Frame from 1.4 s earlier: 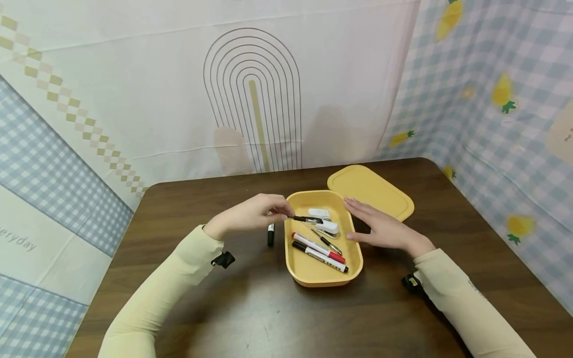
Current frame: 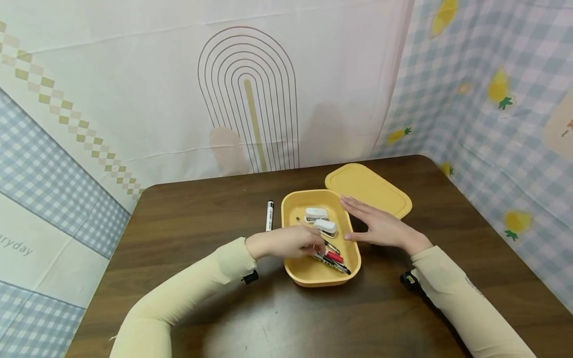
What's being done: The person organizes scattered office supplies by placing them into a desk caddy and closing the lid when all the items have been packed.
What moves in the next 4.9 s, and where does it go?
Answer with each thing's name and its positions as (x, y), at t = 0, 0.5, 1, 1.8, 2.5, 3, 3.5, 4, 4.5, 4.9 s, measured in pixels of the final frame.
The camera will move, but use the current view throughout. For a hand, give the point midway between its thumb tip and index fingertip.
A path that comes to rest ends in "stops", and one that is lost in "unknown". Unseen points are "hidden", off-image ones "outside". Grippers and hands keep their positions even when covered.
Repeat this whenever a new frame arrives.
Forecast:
black ballpoint pen: (331, 263) (326, 266) (323, 265) (323, 266) (317, 264) stops
left hand: (322, 253) (317, 258) (316, 259) (317, 259) (321, 249) (308, 222) (289, 201) (275, 190) (272, 198) (272, 204)

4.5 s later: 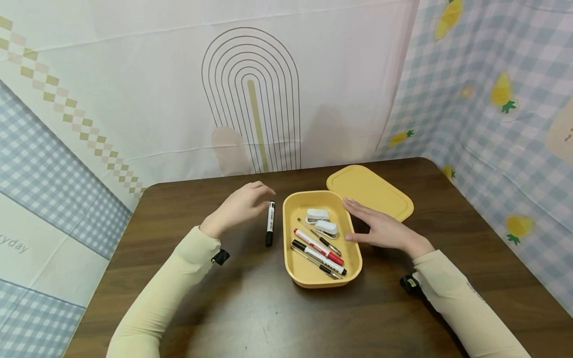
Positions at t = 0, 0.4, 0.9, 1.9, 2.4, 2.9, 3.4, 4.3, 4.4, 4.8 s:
white marker with black cap: (269, 224) (269, 224) (269, 224) (271, 224) (263, 219) (258, 219) (258, 219) (250, 202) (249, 199) (248, 186)
left hand: (274, 199) (274, 205) (274, 211) (277, 220) (266, 221) (260, 220) (259, 219) (250, 204) (249, 201) (248, 188)

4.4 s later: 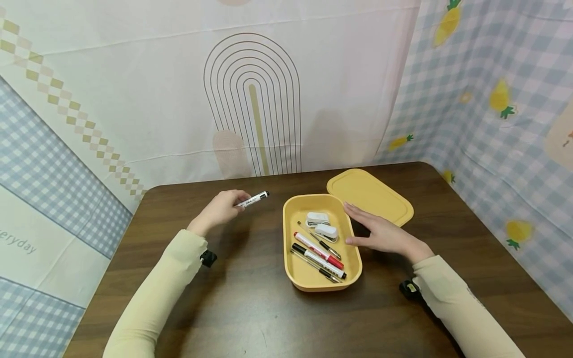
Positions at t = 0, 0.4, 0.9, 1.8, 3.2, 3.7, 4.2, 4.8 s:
white marker with black cap: (250, 202) (249, 188) (258, 182) (308, 190) (329, 229) (327, 230) (324, 237) (324, 241)
left hand: (249, 203) (249, 191) (258, 184) (307, 190) (328, 227) (324, 229) (323, 236) (322, 238)

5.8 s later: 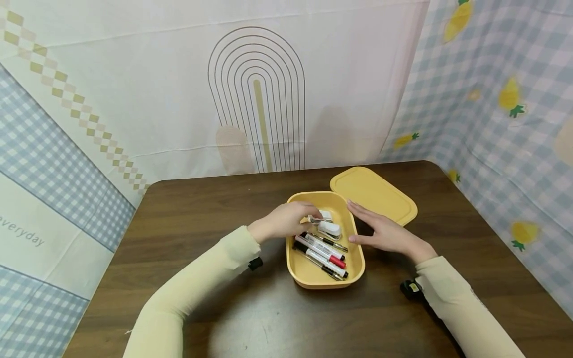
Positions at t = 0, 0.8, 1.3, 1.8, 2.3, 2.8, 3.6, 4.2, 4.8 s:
black ballpoint pen: (320, 266) (320, 266) (312, 266) (305, 267) (305, 267) (305, 267) (305, 267) (305, 267) (301, 269)
white marker with black cap: (322, 246) (322, 246) (310, 244) (304, 245) stops
yellow plastic caddy: (325, 239) (325, 239) (316, 240) (308, 241) (309, 241) (309, 241) (309, 241) (309, 241) (303, 242)
yellow plastic lid: (373, 196) (373, 196) (373, 196) (373, 196) (373, 196) (373, 196) (373, 199) (374, 203) (382, 220)
left hand: (319, 222) (293, 206) (284, 208) (277, 210) stops

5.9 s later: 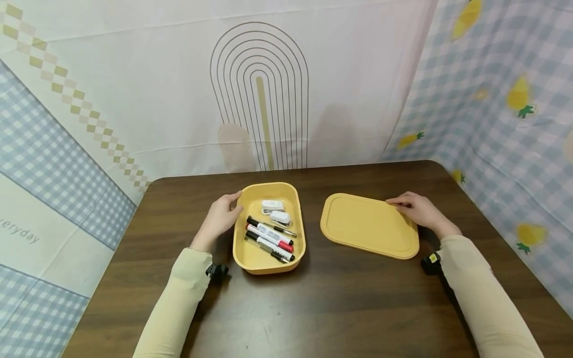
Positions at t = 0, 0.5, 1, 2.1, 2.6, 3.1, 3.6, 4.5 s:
yellow plastic lid: (370, 226) (370, 226) (370, 226) (374, 230) (374, 228) (383, 220) (386, 203) hidden
left hand: (244, 198) (304, 201) (347, 218) (338, 214) (334, 215) (335, 211) (335, 195) unknown
right hand: (394, 205) (404, 202) (416, 208) (412, 216) (415, 212) (428, 203) (438, 192) unknown

